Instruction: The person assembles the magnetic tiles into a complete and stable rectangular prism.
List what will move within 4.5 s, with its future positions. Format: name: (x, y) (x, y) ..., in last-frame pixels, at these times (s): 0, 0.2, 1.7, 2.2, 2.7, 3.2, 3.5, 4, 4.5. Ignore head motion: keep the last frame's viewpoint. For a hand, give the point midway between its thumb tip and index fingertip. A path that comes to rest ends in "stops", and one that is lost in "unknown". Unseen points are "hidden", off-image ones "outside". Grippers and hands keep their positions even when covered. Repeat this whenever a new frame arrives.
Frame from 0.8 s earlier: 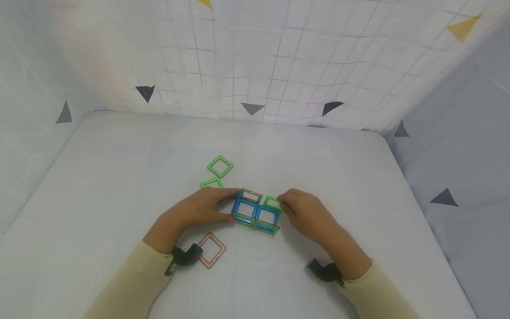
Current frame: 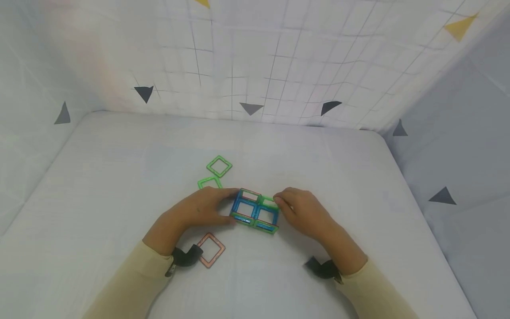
multicolored magnetic tile box: (255, 212) (256, 211) (260, 216) (263, 219) (264, 219) (263, 217) (263, 217) (261, 215) (261, 211)
green square magnetic tile: (269, 203) (270, 202) (273, 226) (276, 233) (276, 232) (274, 231) (272, 231) (265, 231) (256, 226)
left hand: (243, 206) (243, 206) (246, 199) (254, 214) (257, 217) (256, 216) (254, 216) (245, 217) (243, 207)
right hand: (279, 201) (282, 198) (281, 197) (278, 200) (280, 201) (281, 202) (283, 202) (286, 207) (289, 213)

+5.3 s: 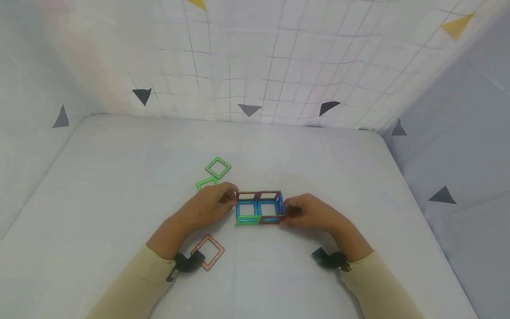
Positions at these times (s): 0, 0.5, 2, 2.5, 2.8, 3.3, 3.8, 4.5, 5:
red square magnetic tile: (208, 252) (208, 252) (216, 249) (220, 243) (222, 237) (226, 229) (229, 223) (232, 215) (234, 212)
left hand: (242, 200) (230, 212) (222, 253) (229, 243) (231, 237) (235, 229) (238, 224) (239, 217) (241, 214)

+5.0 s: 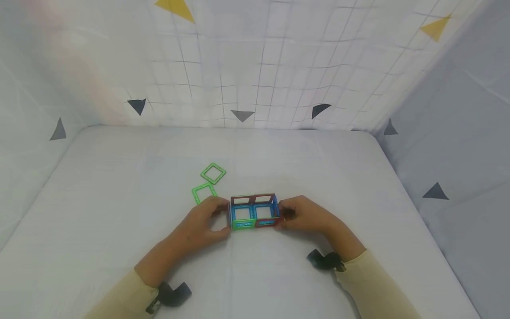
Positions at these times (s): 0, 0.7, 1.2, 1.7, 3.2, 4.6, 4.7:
left hand: (237, 217) (237, 216) (236, 215) (236, 211) (241, 195) (226, 188) (221, 188)

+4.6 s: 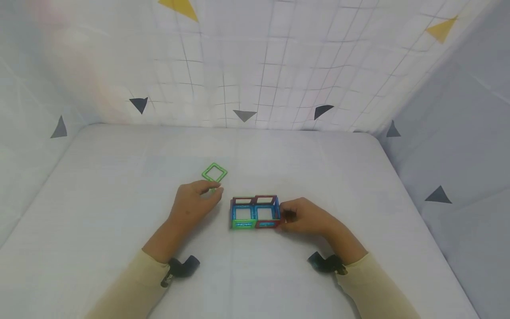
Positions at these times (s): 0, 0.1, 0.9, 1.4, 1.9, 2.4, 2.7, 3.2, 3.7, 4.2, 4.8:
green square magnetic tile: (208, 191) (208, 191) (206, 193) (207, 193) (214, 192) (227, 201) (234, 205) (240, 208) stops
left hand: (227, 189) (222, 188) (212, 192) (212, 192) (222, 192) (236, 202) (243, 207) (249, 209) (252, 211) (252, 209) (227, 181)

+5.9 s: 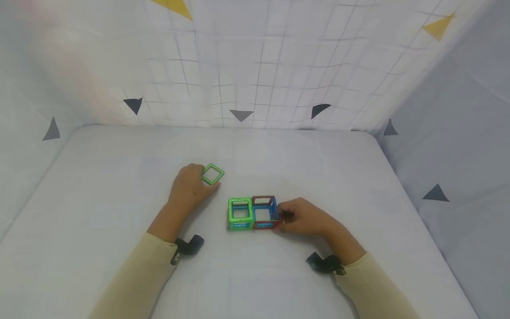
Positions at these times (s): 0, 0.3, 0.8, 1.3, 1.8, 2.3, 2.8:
green square magnetic tile: (212, 174) (213, 175) (220, 176) (248, 191) (259, 203) (265, 208) (265, 208)
left hand: (215, 177) (213, 176) (222, 178) (250, 194) (260, 205) (266, 208) (269, 208)

